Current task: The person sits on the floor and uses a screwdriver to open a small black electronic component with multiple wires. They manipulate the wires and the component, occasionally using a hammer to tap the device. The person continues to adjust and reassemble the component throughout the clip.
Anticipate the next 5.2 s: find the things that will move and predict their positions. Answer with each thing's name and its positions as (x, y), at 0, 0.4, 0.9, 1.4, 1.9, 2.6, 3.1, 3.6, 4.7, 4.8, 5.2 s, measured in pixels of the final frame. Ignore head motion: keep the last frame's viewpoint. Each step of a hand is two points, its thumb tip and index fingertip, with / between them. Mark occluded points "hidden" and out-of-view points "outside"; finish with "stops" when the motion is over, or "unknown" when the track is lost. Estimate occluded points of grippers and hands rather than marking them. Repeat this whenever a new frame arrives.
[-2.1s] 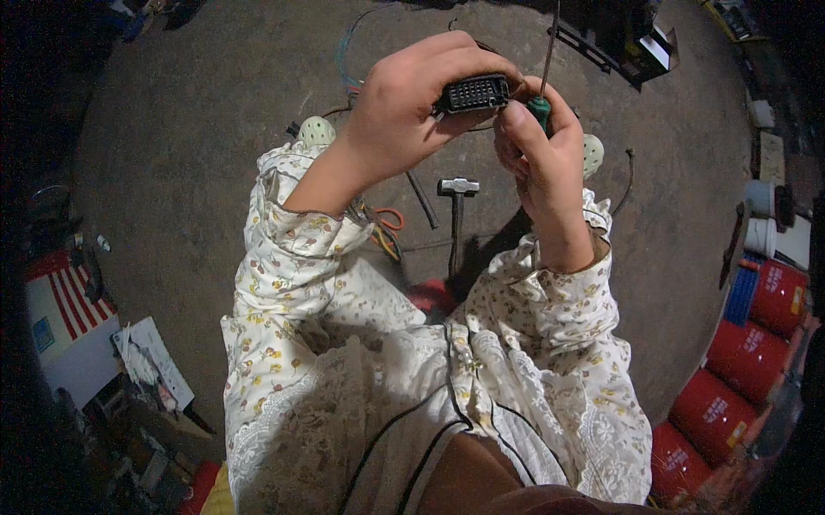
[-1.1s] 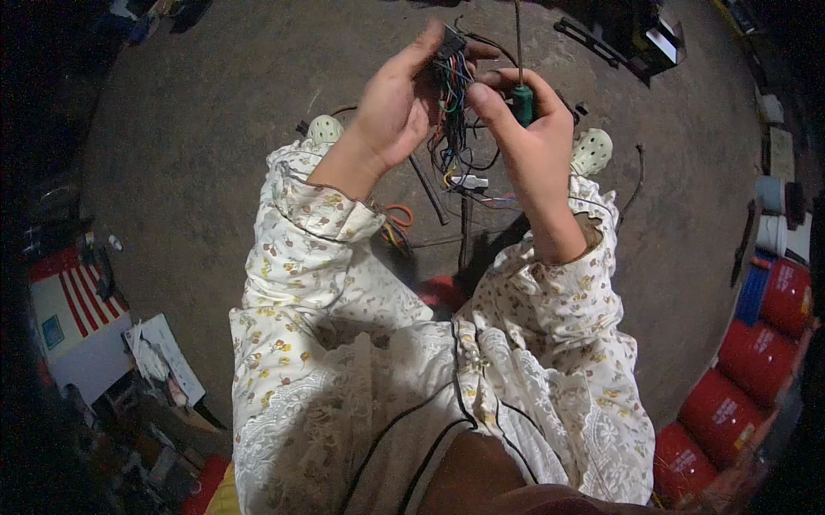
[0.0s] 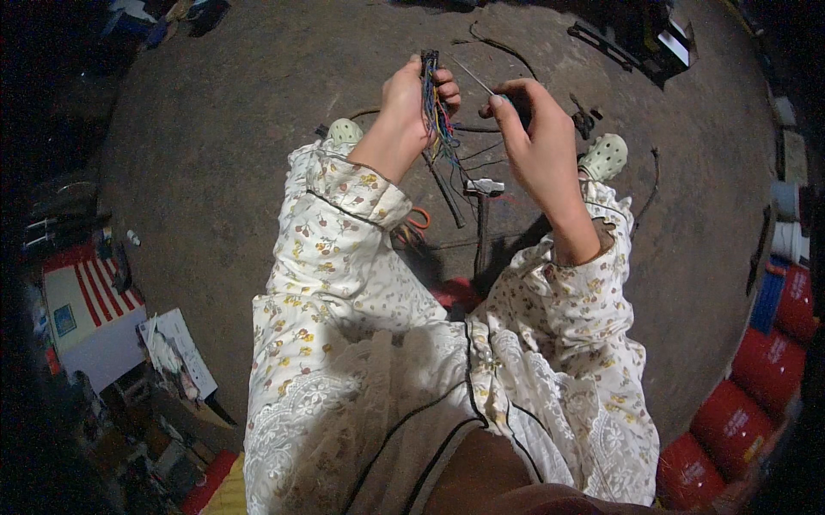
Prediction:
black connector with multicolored wires: (432, 80) (434, 79) (432, 78) (426, 78) (441, 114) (464, 177) hidden hidden hidden hidden hidden
green-handled screwdriver: (494, 95) (486, 97) (472, 88) (453, 93) (467, 125) (474, 171) stops
steel-headed hammer with dark handle: (483, 216) (483, 216) (483, 216) (483, 216) (483, 216) (483, 216) (483, 216) (483, 208) (498, 187) (485, 174) (487, 179)
left hand: (416, 55)/(435, 70) (413, 56)/(436, 71) (410, 57)/(437, 76) (407, 63)/(431, 93) (435, 105)/(436, 130) (465, 162)/(467, 172) (476, 168)/(479, 157) (474, 172)/(476, 161) (471, 164)/(474, 153) stops
right hand: (496, 101)/(505, 94) (491, 103)/(497, 98) (483, 102)/(479, 91) (468, 115)/(464, 104) (472, 131)/(467, 128) (474, 167)/(481, 170) (486, 138)/(492, 150) (475, 212)/(485, 218) (485, 183)/(485, 196) stops

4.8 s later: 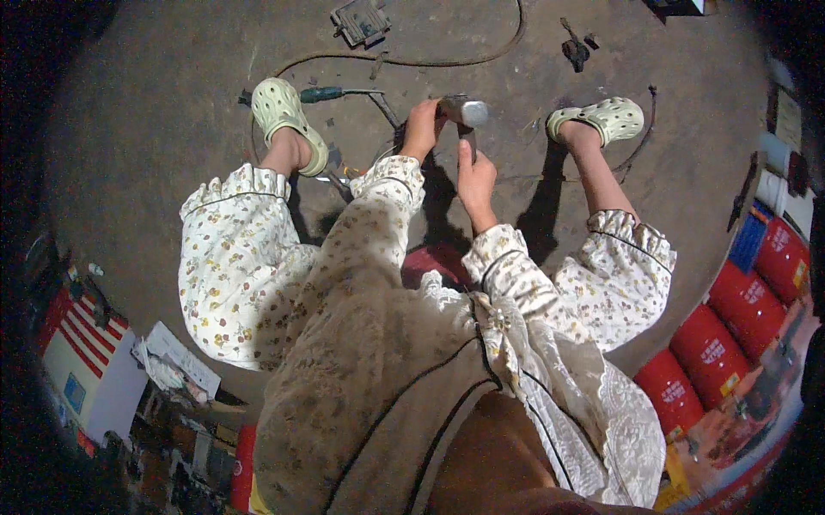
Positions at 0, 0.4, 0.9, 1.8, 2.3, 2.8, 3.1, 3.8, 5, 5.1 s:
black connector with multicolored wires: hidden hidden (438, 102) (703, 334) (626, 78) (425, 43) outside (631, 212) (690, 242) (688, 239)
green-handled screwdriver: (448, 111) (452, 118) (457, 129) (633, 285) (553, 179) (468, 101) (496, 156) (532, 347) stops
steel-headed hammer with dark handle: (468, 127) (471, 133) (476, 157) (480, 189) stops
left hand: (448, 115)/(449, 101) (444, 114)/(447, 99) (449, 139)/(460, 122) (700, 356)/(713, 320) (731, 110)/(648, 95) outside/(436, 9) unknown
right hand: (463, 148)/(467, 161) (466, 149)/(469, 160) (475, 162)/(487, 169) (627, 341)/(593, 292) (622, 226)/(580, 206) (475, 82)/(459, 131) (495, 176)/(499, 178) (638, 288)/(651, 222) (701, 285)/(706, 240) (700, 278)/(703, 238)

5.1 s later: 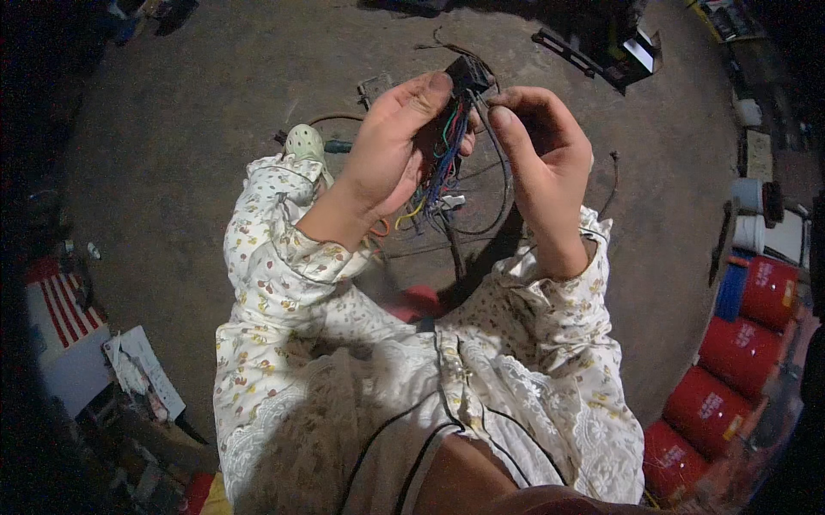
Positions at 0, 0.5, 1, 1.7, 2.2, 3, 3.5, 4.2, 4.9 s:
black connector with multicolored wires: (464, 90) (464, 94) (467, 94) (464, 84) (462, 78) (474, 86) (468, 105) (439, 120) (434, 118)
short blue wire with metal terminal: hidden hidden hidden hidden hidden hidden hidden (555, 132) (509, 190)
left hand: (437, 80)/(472, 88) (436, 83)/(473, 86) (451, 89)/(466, 82) (462, 85)/(459, 61) (476, 98)/(462, 68) (474, 113)/(465, 70) (460, 124)/(467, 87) (443, 131)/(438, 106) (439, 130)/(431, 109)
right hand: (499, 115)/(498, 103) (483, 118)/(484, 111) (485, 109)/(486, 106) (486, 100)/(486, 99) (497, 101)/(502, 89) (503, 104)/(503, 89) (502, 105)/(511, 91) (591, 111)/(579, 94) (503, 195)/(505, 194)

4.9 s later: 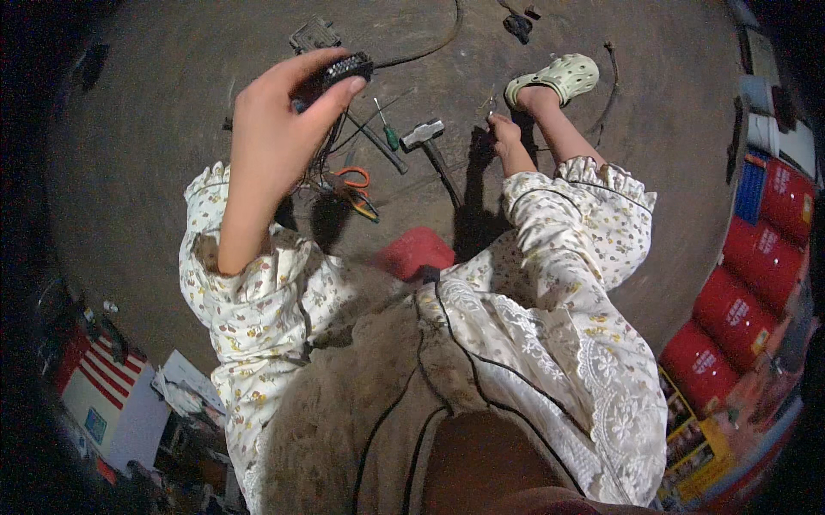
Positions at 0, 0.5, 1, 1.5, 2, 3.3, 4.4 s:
black connector with multicolored wires: (344, 71) (368, 67) (399, 58) (390, 66) (394, 66) (356, 33) (368, 21)
left hand: (354, 85)/(339, 59) (358, 101)/(358, 73) (376, 60)/(393, 37) (376, 99)/(370, 38) (377, 105)/(366, 36) (326, 38)/(340, 14) (372, 58)/(350, 23)
right hand: (486, 113)/(488, 112) (481, 84)/(485, 88) (415, 86)/(446, 66) (429, 82)/(435, 55) (440, 81)/(447, 66) (399, 27)/(395, 17) (416, 30)/(408, 8)

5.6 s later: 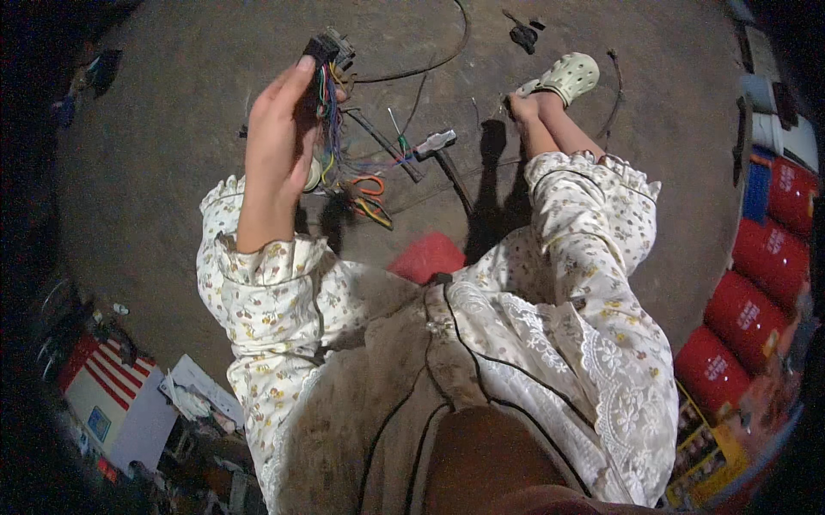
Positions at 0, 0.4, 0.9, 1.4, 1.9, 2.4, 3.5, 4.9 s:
black connector with multicolored wires: (324, 64) (341, 64) (371, 55) (405, 56) (394, 56) (396, 51) (375, 58) (322, 58)
left hand: (311, 58)/(328, 64) (324, 63)/(345, 75) (337, 53)/(366, 47) (386, 62)/(392, 37) (357, 53)/(392, 41) (376, 60)/(390, 40) (394, 92)/(360, 56) (298, 35)/(329, 58)
right hand: (510, 94)/(512, 108) (505, 80)/(511, 86) (403, 62)/(408, 54) (426, 67)/(433, 63) (434, 51)/(429, 77) (427, 54)/(424, 54) (417, 67)/(406, 39) (398, 51)/(402, 42)

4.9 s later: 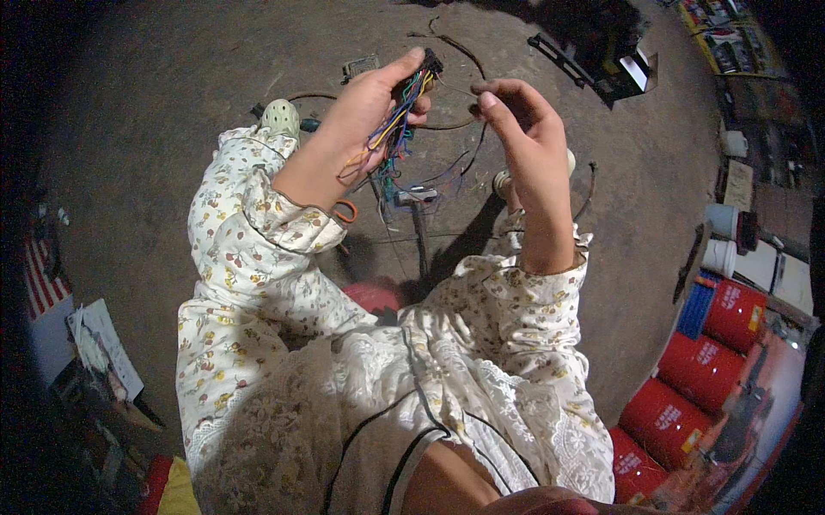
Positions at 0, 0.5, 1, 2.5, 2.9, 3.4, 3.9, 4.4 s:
black connector with multicolored wires: (421, 76) (431, 79) (465, 78) (492, 146) (474, 119) (481, 114) (473, 103) (481, 111)
left hand: (418, 52)/(424, 79) (431, 55)/(437, 79) (475, 94)/(466, 74) (495, 180)/(498, 113) (481, 150)/(473, 103) (486, 144)/(485, 102) (486, 136)/(476, 95) (491, 140)/(483, 108)
right hand: (482, 98)/(480, 94) (456, 97)/(469, 87) (482, 103)/(481, 95) (495, 139)/(499, 118) (484, 127)/(497, 113) (484, 130)/(496, 126) (474, 127)/(485, 125) (481, 142)/(496, 135)

